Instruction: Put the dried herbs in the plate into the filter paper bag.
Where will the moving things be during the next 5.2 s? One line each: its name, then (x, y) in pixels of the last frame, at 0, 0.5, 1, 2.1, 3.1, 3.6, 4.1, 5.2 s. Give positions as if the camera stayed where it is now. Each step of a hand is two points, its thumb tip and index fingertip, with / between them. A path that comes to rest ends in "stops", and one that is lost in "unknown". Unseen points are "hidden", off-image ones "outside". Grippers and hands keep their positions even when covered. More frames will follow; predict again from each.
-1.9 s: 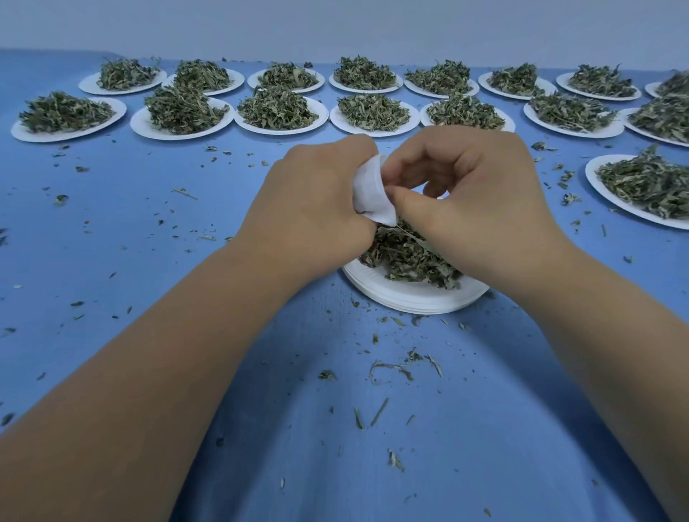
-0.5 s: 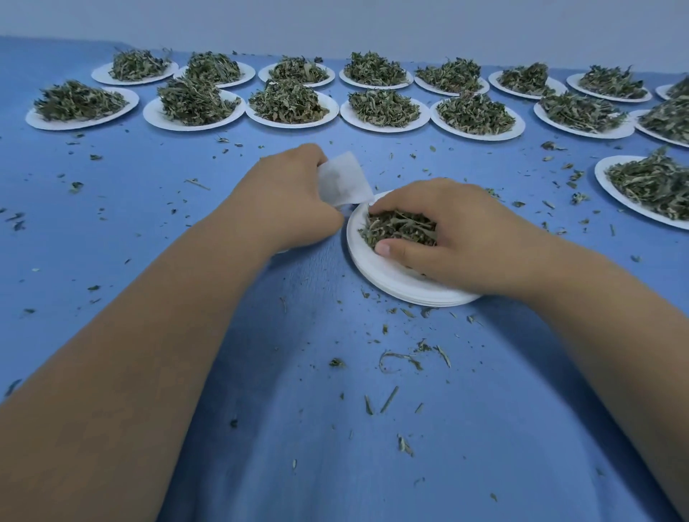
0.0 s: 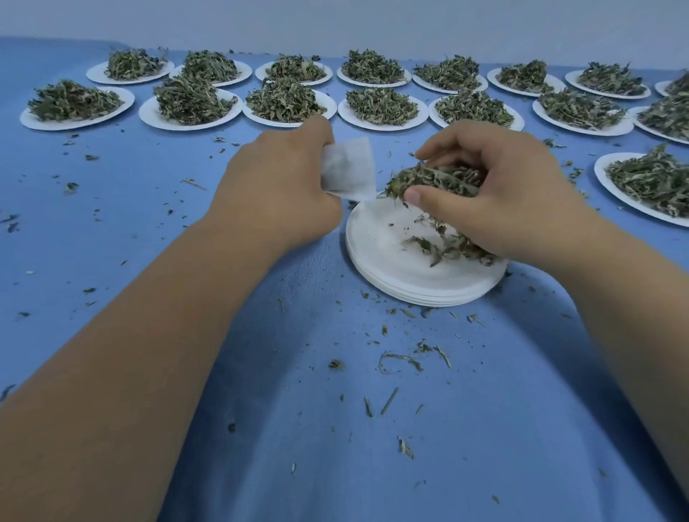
white filter paper bag: (348, 169) (375, 185) (388, 200) (387, 203) (389, 207) (383, 198) (406, 195) (407, 159)
clump of dried herbs: (433, 182) (434, 177) (427, 188) (406, 190) (399, 191) (389, 198) (400, 196) (401, 171)
left hand: (317, 189)/(322, 155) (353, 204)/(351, 180) (366, 217)/(364, 190) (378, 222)/(375, 195) (371, 216)/(385, 182) (384, 207)/(409, 129) (414, 191)/(442, 103) (384, 162)/(383, 165)
right hand: (408, 191)/(419, 159) (403, 192)/(409, 173) (395, 204)/(402, 190) (405, 208)/(391, 187) (399, 207)/(403, 194) (394, 199)/(418, 177) (399, 190)/(403, 183) (406, 163)/(426, 164)

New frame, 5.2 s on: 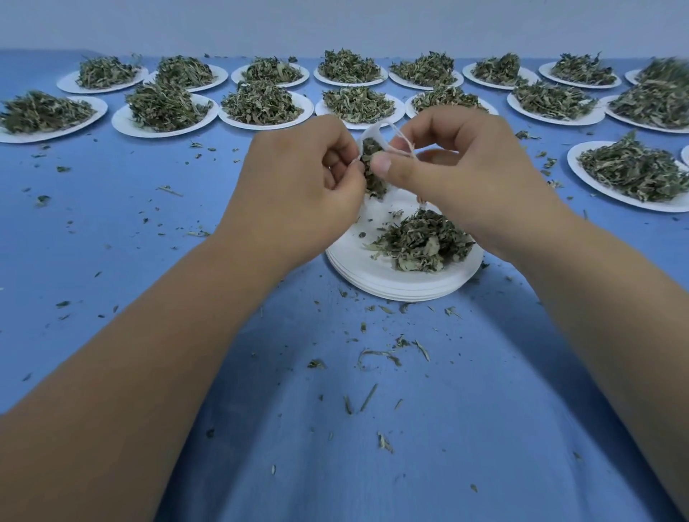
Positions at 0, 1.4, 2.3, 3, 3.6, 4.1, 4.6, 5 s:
white filter paper bag: (377, 156) (398, 183) (358, 150) (237, 121) (337, 169) (340, 175) (349, 172) (370, 179)
clump of dried herbs: (423, 240) (423, 240) (423, 240) (423, 240) (398, 225) (390, 267) (448, 188) (426, 139)
left hand: (354, 161)/(354, 163) (381, 168)/(380, 176) (378, 194)/(349, 80) (238, 156)/(208, 132) (328, 192)/(309, 174) (331, 196)/(310, 181) (332, 194)/(317, 172) (347, 197)/(335, 171)
right hand: (375, 161)/(396, 161) (388, 182)/(404, 174) (384, 135)/(386, 136) (374, 250)/(372, 202) (362, 240)/(364, 204) (359, 259)/(373, 266) (389, 167)/(424, 217) (439, 86)/(422, 103)

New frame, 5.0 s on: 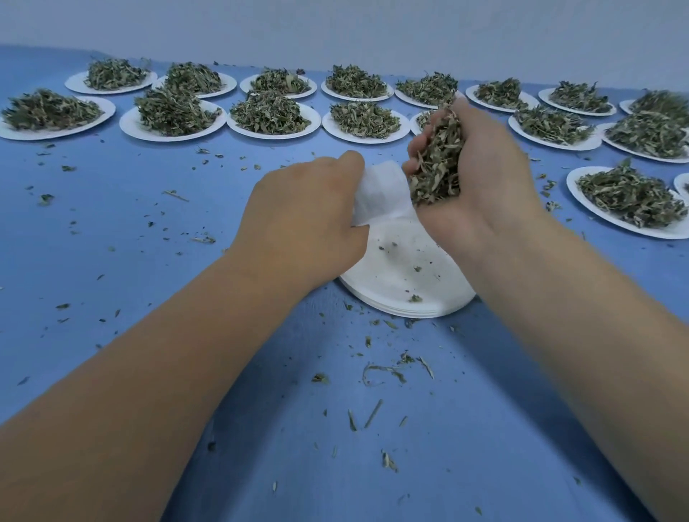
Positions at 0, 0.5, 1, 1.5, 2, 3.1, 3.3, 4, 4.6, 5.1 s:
white filter paper bag: (379, 194) (380, 189) (368, 195) (368, 206) (367, 206) (381, 227) (378, 225) (370, 218) (392, 220) (425, 204)
clump of dried herbs: (437, 159) (420, 158) (411, 191) (407, 204) (411, 199) (409, 214) (407, 210) (390, 213) hidden hidden
left hand: (355, 211)/(344, 185) (374, 211)/(348, 198) (371, 210)/(352, 193) (369, 228)/(353, 208) (367, 224)/(357, 198) (382, 238)/(374, 221) (374, 236)/(369, 220) (381, 224)/(394, 136) (400, 228)/(439, 128) (423, 211)/(459, 128)
right hand: (450, 109)/(433, 124) (427, 134)/(390, 163) (405, 184)/(407, 172) (391, 207)/(391, 200) (376, 238)/(379, 199) (386, 231)/(402, 220) (384, 222)/(390, 219) (387, 229)/(373, 200) (382, 226)/(407, 180) (392, 221)/(404, 205)

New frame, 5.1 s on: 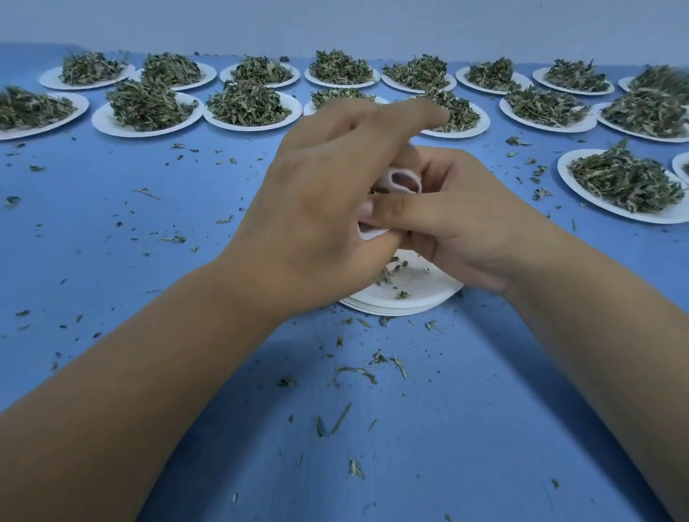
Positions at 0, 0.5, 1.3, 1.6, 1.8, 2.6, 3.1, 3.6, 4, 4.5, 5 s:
white filter paper bag: (390, 196) (396, 161) (413, 167) (428, 166) (411, 166) (371, 181) (362, 192) (346, 164) (296, 143) (329, 166) (340, 176)
clump of dried herbs: hidden (392, 160) (414, 166) (408, 165) (404, 164) hidden hidden hidden hidden hidden hidden
left hand: (391, 204)/(423, 112) (379, 170)/(359, 166) (384, 189)/(364, 154) (403, 197)/(383, 168) (383, 172)/(366, 150) (358, 183)/(353, 149) (378, 175)/(356, 154) (365, 199)/(345, 124) (281, 177)/(276, 147) (315, 196)/(314, 166) (318, 203)/(326, 162)
right hand: (357, 216)/(364, 199) (383, 177)/(394, 146) (397, 166)/(398, 135) (414, 168)/(428, 156) (382, 171)/(410, 154) (365, 183)/(403, 192) (379, 162)/(380, 184) (394, 138)/(389, 154) (369, 293)/(342, 260) (382, 282)/(355, 270) (403, 171)/(396, 162)

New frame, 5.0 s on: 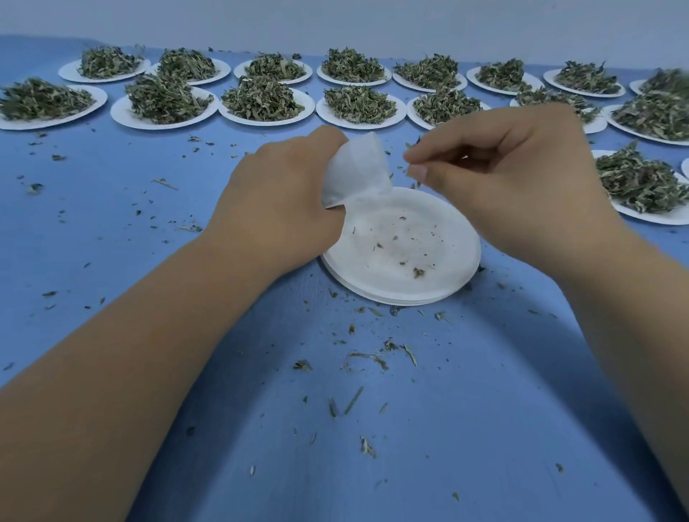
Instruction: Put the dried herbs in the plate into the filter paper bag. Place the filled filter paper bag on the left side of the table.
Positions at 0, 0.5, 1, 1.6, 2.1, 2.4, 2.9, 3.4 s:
white filter paper bag: (354, 170) (366, 178) (364, 177) (354, 178) (298, 141) (237, 110) (4, 64) outside
left hand: (332, 196)/(342, 156) (347, 201)/(356, 163) (352, 198)/(364, 159) (351, 199)/(368, 156) (318, 96)/(298, 77) (186, 42)/(172, 30) outside outside
right hand: (418, 165)/(412, 155) (396, 179)/(382, 174) (409, 205)/(371, 208) (377, 198)/(367, 220) (323, 198)/(337, 136) (155, 171)/(175, 120) outside outside

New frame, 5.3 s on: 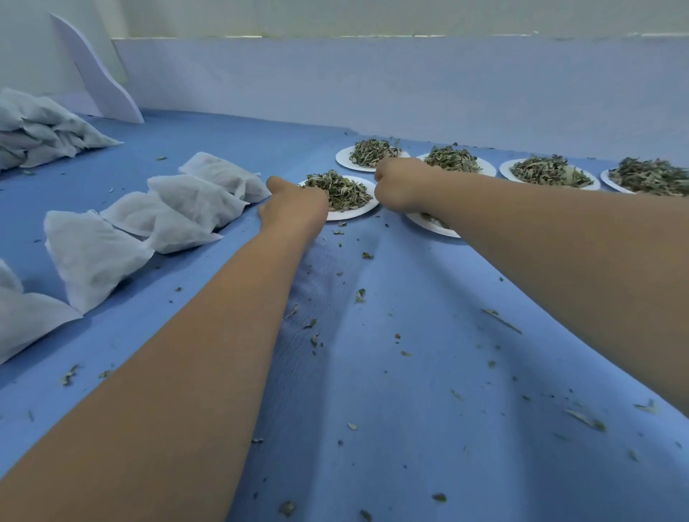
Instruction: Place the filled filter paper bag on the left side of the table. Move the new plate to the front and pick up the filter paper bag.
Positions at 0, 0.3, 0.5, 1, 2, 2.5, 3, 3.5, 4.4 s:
paper plate of dried herbs: (337, 196) (337, 191) (343, 185) (486, 176) outside outside stops
left hand: (305, 194)/(282, 188) (298, 200)/(288, 196) (299, 199)/(283, 194) (409, 185)/(408, 176) outside outside unknown

